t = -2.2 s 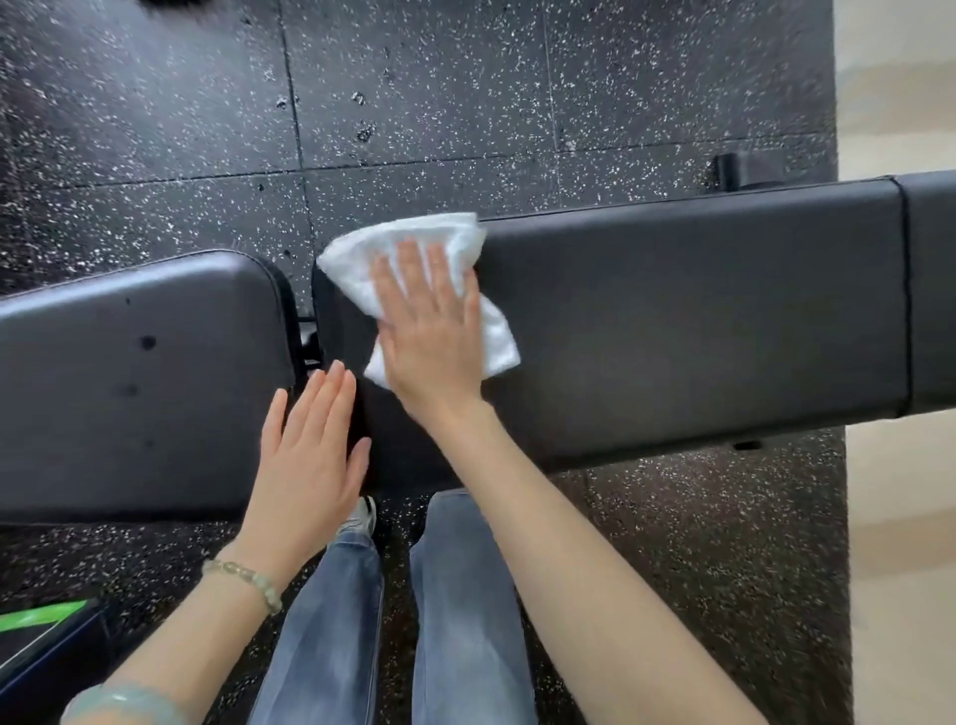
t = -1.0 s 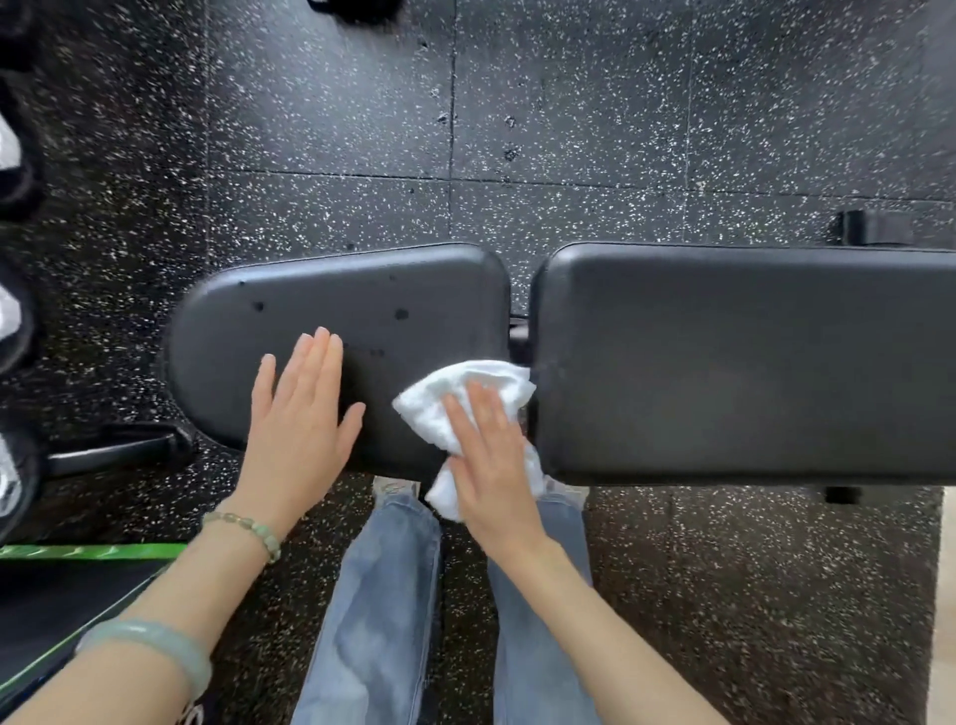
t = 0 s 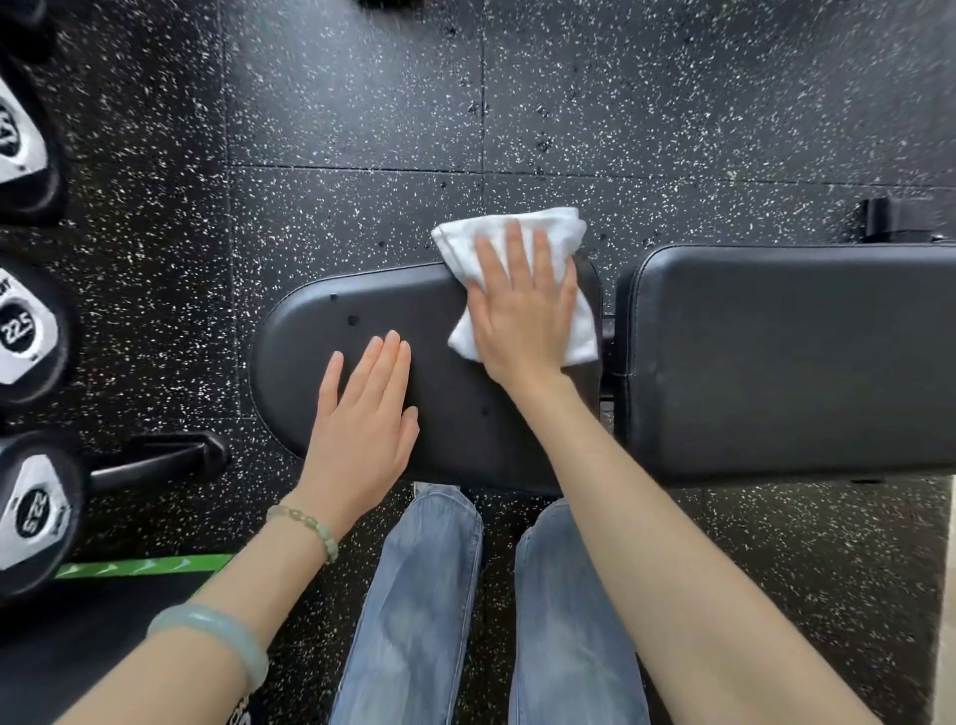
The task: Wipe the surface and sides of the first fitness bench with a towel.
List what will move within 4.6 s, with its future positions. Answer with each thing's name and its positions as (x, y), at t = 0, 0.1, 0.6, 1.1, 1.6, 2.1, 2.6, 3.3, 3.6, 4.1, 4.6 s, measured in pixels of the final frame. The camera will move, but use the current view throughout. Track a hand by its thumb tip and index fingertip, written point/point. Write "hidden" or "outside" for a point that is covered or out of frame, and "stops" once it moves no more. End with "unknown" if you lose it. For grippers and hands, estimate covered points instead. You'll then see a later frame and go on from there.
white towel: (515, 284) (510, 299) (488, 303) (550, 299) (455, 322) (362, 354) (548, 312) (548, 419) (556, 350) (376, 408) (511, 321)
left hand: (404, 404)/(395, 347) (403, 404)/(390, 349) (400, 420)/(388, 360) (322, 436)/(302, 376) (285, 444)/(279, 390) (278, 449)/(272, 391) (371, 438)/(365, 379) (364, 454)/(358, 391) (371, 455)/(361, 394) (273, 455)/(256, 391) (266, 455)/(266, 395)
right hand: (479, 284)/(489, 247) (474, 313)/(482, 264) (450, 318)/(455, 265) (505, 288)/(522, 241) (430, 343)/(422, 291) (341, 383)/(326, 336) (519, 321)/(520, 275) (518, 429)/(527, 378) (530, 361)/(542, 309) (346, 438)/(332, 386) (472, 325)/(483, 274)

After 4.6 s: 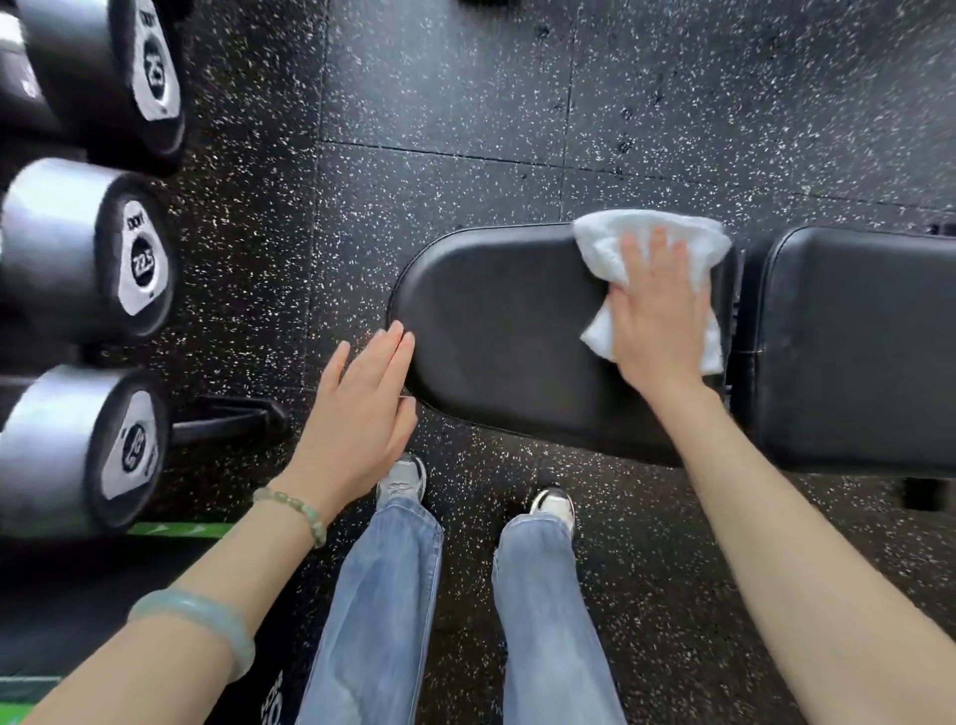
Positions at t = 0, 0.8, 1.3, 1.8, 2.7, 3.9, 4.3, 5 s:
white towel: (653, 286) (612, 406) (485, 310) (632, 232) (490, 232) (475, 232) (446, 259) (439, 299)
left hand: (407, 395)/(402, 339) (413, 399)/(404, 336) (424, 388)/(416, 328) (459, 340)/(442, 288) (515, 390)/(456, 302) (448, 416)/(418, 382) (460, 411)/(420, 380) (503, 429)/(452, 408)
right hand: (615, 286)/(623, 240) (587, 429)/(574, 376) (453, 325)/(452, 273) (581, 195)/(589, 227) (443, 218)/(450, 230) (427, 220)/(455, 242) (421, 271)/(407, 255) (429, 335)/(398, 303)

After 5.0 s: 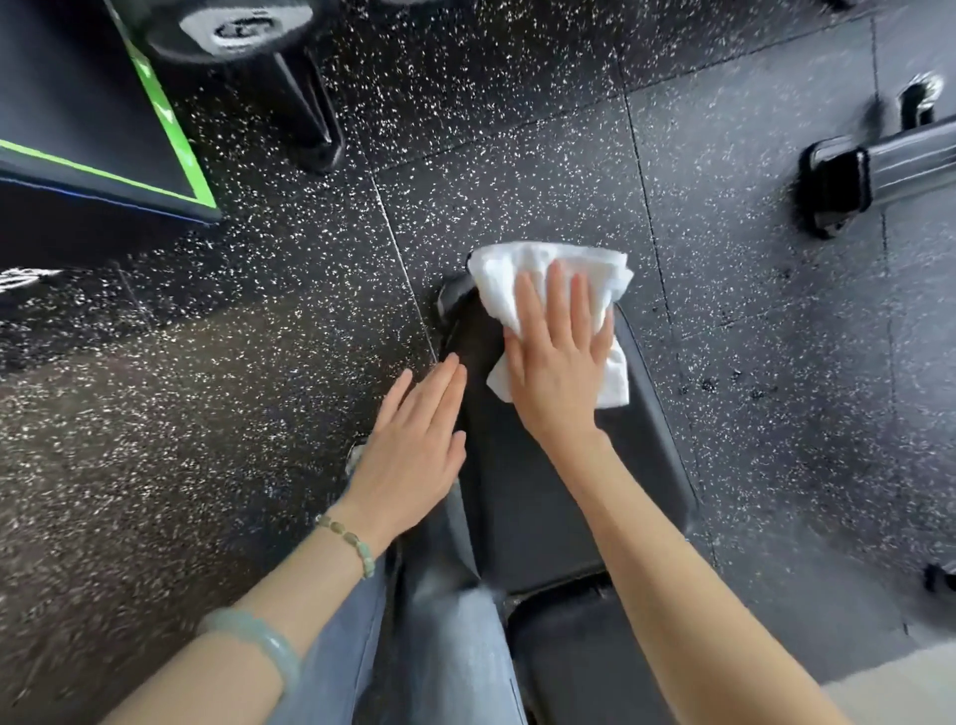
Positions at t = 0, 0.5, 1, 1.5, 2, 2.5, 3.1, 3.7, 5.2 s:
white towel: (553, 317) (468, 345) (472, 411) (484, 466) (487, 521) (503, 553) (523, 634) (530, 647) (557, 724)
left hand: (457, 427)/(452, 368) (467, 494)/(460, 439) (488, 566)/(477, 497) (503, 624)/(485, 558) (525, 667)/(509, 602) outside/(531, 660) outside/(550, 710) outside outside
right hand: (515, 321)/(531, 276) (415, 374)/(443, 359) (431, 457)/(453, 436) (462, 519)/(466, 499) (458, 568)/(478, 538) (493, 600)/(494, 580) (488, 669)/(509, 636) (503, 690)/(517, 654) outside/(551, 715)

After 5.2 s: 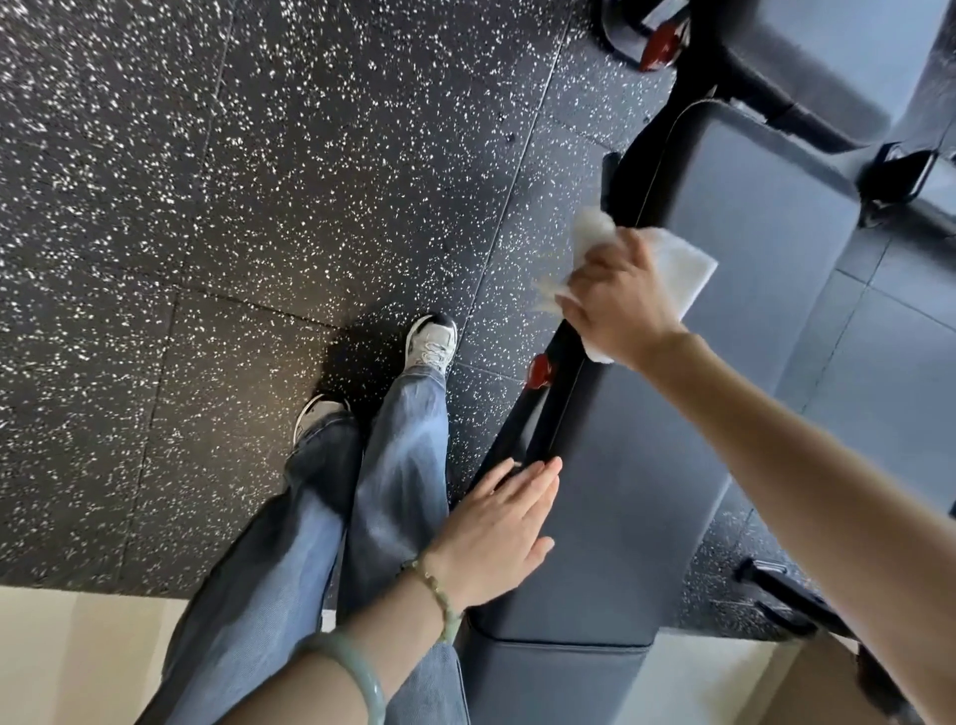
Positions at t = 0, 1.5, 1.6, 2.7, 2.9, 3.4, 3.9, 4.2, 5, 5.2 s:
white towel: (626, 278) (526, 522) (527, 522) (469, 661) (492, 611) (467, 664) (439, 721) (452, 703) outside outside
left hand: (549, 537)/(548, 484) (495, 668)/(500, 601) (483, 694)/(489, 626) outside outside outside outside outside outside outside
right hand: (561, 302)/(588, 305) (476, 559)/(495, 548) (481, 549)/(498, 542) (438, 697)/(447, 686) (459, 629)/(469, 617) (428, 692)/(447, 660) outside/(410, 710) outside/(441, 681) outside outside

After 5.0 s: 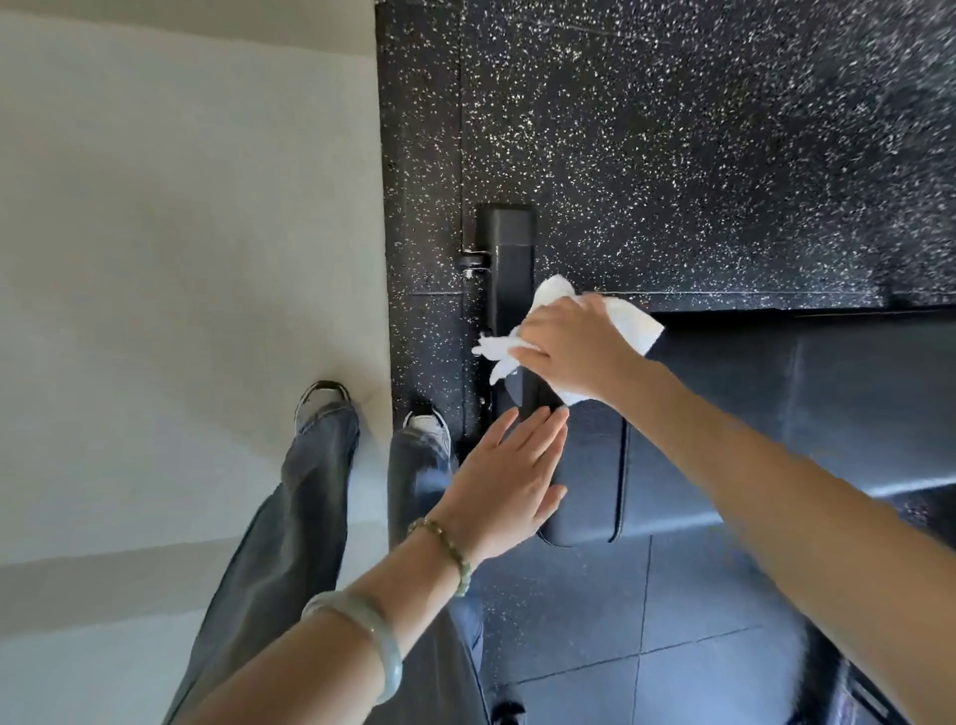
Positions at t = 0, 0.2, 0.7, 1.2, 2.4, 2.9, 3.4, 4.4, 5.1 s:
white towel: (566, 335) (575, 329) (551, 344) (550, 355) (544, 410) (548, 525) (565, 537) (774, 496) (784, 497)
left hand: (561, 480)/(550, 424) (568, 484)/(552, 430) (582, 531)/(555, 481) (593, 563)/(563, 514) (645, 569)/(596, 533) (698, 545)/(640, 523) (781, 537)/(717, 512) (894, 520)/(831, 499) (951, 495)/(888, 480)
right hand: (509, 338)/(523, 335) (523, 324)/(545, 334) (506, 379)/(525, 367) (507, 379)/(539, 376) (506, 433)/(535, 427) (522, 556)/(542, 536) (594, 568)/(586, 526) (803, 509)/(805, 502) (807, 510)/(796, 493)

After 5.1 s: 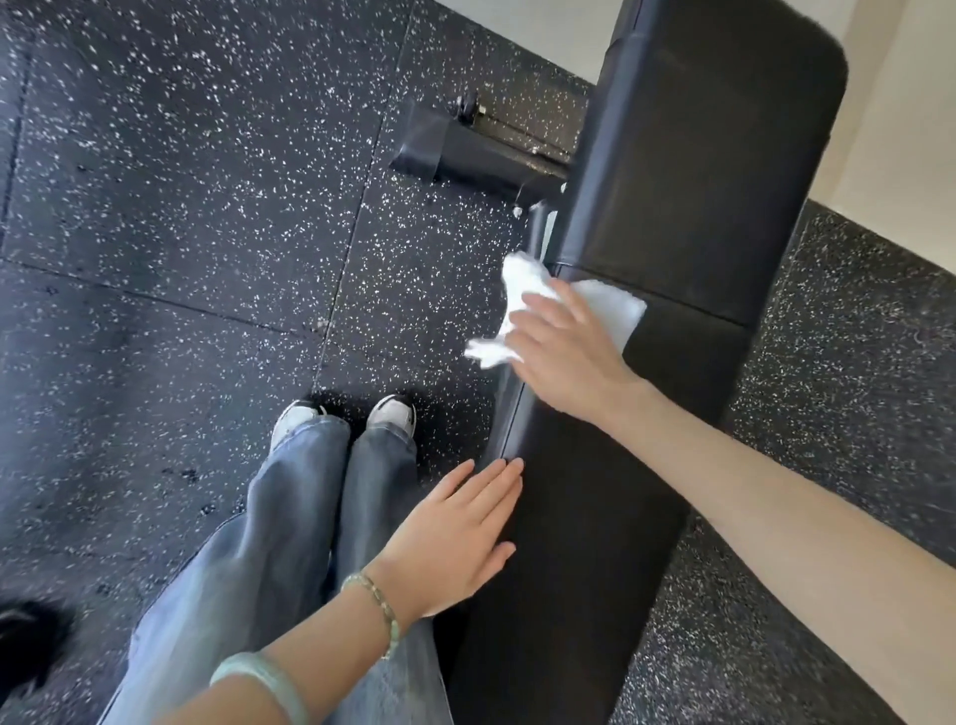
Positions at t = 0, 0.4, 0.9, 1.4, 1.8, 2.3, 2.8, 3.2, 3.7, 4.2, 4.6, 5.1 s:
white towel: (554, 315) (510, 453) (504, 472) (508, 467) (462, 610) (448, 661) (449, 665) (456, 629) (432, 720) outside outside outside
left hand: (508, 537)/(510, 478) (485, 634)/(485, 577) outside/(441, 669) outside/(437, 676) outside/(433, 721) outside outside outside outside outside outside outside
right hand: (523, 347)/(529, 350) (478, 494)/(484, 492) (468, 510)/(470, 500) (463, 492)/(476, 474) (430, 649)/(439, 634) (409, 708)/(416, 690) (401, 697)/(415, 685) (399, 667)/(420, 629) outside outside outside outside

